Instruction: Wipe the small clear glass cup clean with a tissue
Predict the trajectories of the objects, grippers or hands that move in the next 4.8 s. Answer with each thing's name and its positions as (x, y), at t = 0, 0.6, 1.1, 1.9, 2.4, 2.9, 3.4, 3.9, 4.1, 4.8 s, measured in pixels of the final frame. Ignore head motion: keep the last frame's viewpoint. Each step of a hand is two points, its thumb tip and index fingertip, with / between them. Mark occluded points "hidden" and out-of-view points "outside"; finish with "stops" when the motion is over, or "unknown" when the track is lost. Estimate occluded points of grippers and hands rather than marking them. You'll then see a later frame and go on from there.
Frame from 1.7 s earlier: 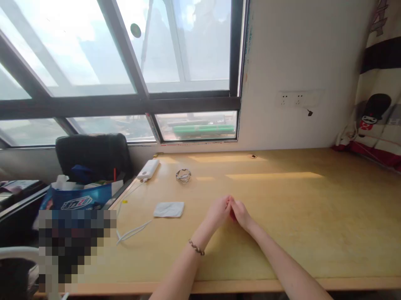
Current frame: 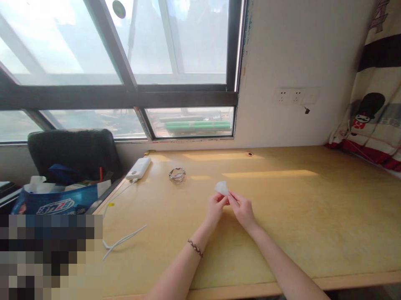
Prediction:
small clear glass cup: (177, 175) (177, 175) (177, 175) (179, 177) (227, 192) (229, 198) (228, 201) (231, 199) (229, 202) (232, 200)
white tissue: (222, 188) (228, 196) (233, 196) (239, 196) (238, 199) (236, 208) (236, 207) (235, 213) (231, 216) (234, 216)
left hand: (229, 195)/(231, 197) (221, 194)/(224, 195) (221, 195)/(220, 197) (182, 177)/(181, 179) (230, 197)/(223, 197) (234, 209)/(227, 202) (233, 208)/(227, 201) (237, 211)/(228, 188) (232, 207)/(229, 191) (234, 211)/(228, 190)
right hand: (231, 198)/(227, 191) (238, 193)/(237, 192) (238, 193)/(235, 194) (245, 190)/(243, 199) (247, 189)/(237, 192) (233, 199)/(230, 198) (234, 199)/(232, 199) (233, 200)/(233, 206) (232, 201)/(232, 206) (231, 202)/(230, 208)

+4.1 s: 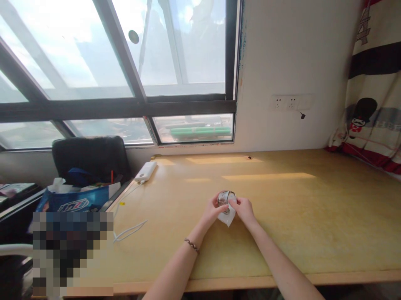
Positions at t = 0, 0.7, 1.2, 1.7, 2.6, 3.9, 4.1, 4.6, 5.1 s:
white tissue: (228, 213) (231, 213) (229, 213) (231, 211) (231, 210) (230, 212) (230, 211) (235, 209) (238, 203)
left hand: (229, 205)/(227, 192) (231, 209)/(226, 190) (225, 199)/(229, 198) (233, 210)/(231, 194) (231, 204)/(235, 202) (225, 201)/(225, 210) (225, 201)/(226, 210) (233, 211)/(232, 204) (225, 199)/(230, 200)
right hand: (230, 201)/(231, 206) (229, 201)/(228, 207) (231, 200)/(231, 206) (232, 199)/(232, 206) (236, 197)/(235, 205) (231, 200)/(233, 207) (232, 199)/(233, 206) (236, 198)/(233, 203) (238, 197)/(237, 199)

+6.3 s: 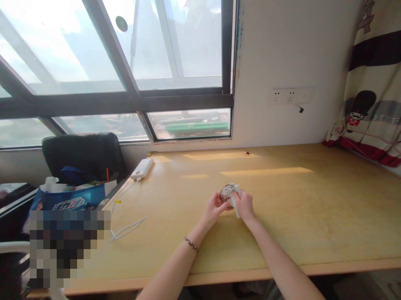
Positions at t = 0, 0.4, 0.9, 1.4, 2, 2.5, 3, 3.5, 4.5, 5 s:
small clear glass cup: (228, 196) (227, 195) (225, 196) (227, 195) (229, 196) (225, 199) (226, 199) (228, 199) (219, 200) (220, 200)
white tissue: (236, 199) (236, 195) (234, 193) (236, 191) (235, 203) (234, 194) (236, 191) (240, 195) (222, 193) (222, 193)
right hand: (236, 192)/(232, 195) (235, 192)/(234, 192) (234, 192)/(232, 193) (236, 192)/(235, 189) (227, 196)/(225, 194) (232, 194)/(230, 194) (234, 191)/(230, 192) (237, 194)/(236, 184) (226, 197)/(221, 187) (226, 197)/(221, 188)

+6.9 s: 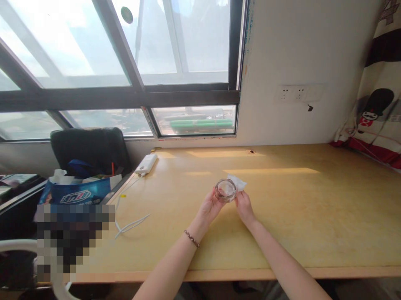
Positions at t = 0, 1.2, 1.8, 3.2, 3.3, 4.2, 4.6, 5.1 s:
small clear glass cup: (226, 191) (222, 193) (219, 196) (227, 191) (226, 189) (220, 197) (225, 205) (230, 196)
white tissue: (237, 184) (232, 186) (222, 191) (234, 190) (233, 189) (233, 186) (226, 193) (235, 199)
left hand: (215, 188)/(218, 186) (215, 188)/(218, 190) (215, 189)/(218, 188) (227, 194)/(223, 184) (226, 193)/(222, 183) (214, 186)/(228, 192) (220, 189)/(230, 201) (230, 199)/(227, 185)
right hand: (236, 189)/(230, 185) (233, 190)/(228, 186) (227, 199)/(221, 186) (233, 192)/(231, 186) (232, 194)/(229, 187) (234, 191)/(229, 187) (231, 196)/(225, 192) (235, 194)/(233, 196)

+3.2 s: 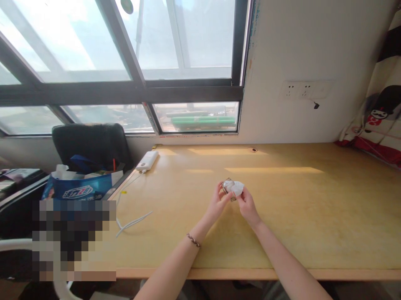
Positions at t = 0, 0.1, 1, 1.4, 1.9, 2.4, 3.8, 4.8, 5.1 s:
small clear glass cup: (229, 189) (228, 188) (222, 196) (227, 204) (232, 195) (234, 192) stops
white tissue: (237, 188) (235, 188) (236, 185) (228, 191) (237, 197) (244, 185) (242, 186) (240, 185) (242, 189)
left hand: (230, 193)/(225, 182) (228, 192)/(224, 181) (216, 185)/(230, 190) (222, 188)/(232, 200) (232, 198)/(229, 183) (234, 200)/(231, 186) (236, 201)/(228, 196) stops
right hand: (235, 191)/(233, 184) (234, 193)/(231, 186) (236, 190)/(231, 186) (233, 195)/(227, 191) (237, 193)/(234, 195) (245, 190)/(243, 191) (243, 189)/(242, 193) (243, 190)/(241, 190) (241, 190)/(239, 194)

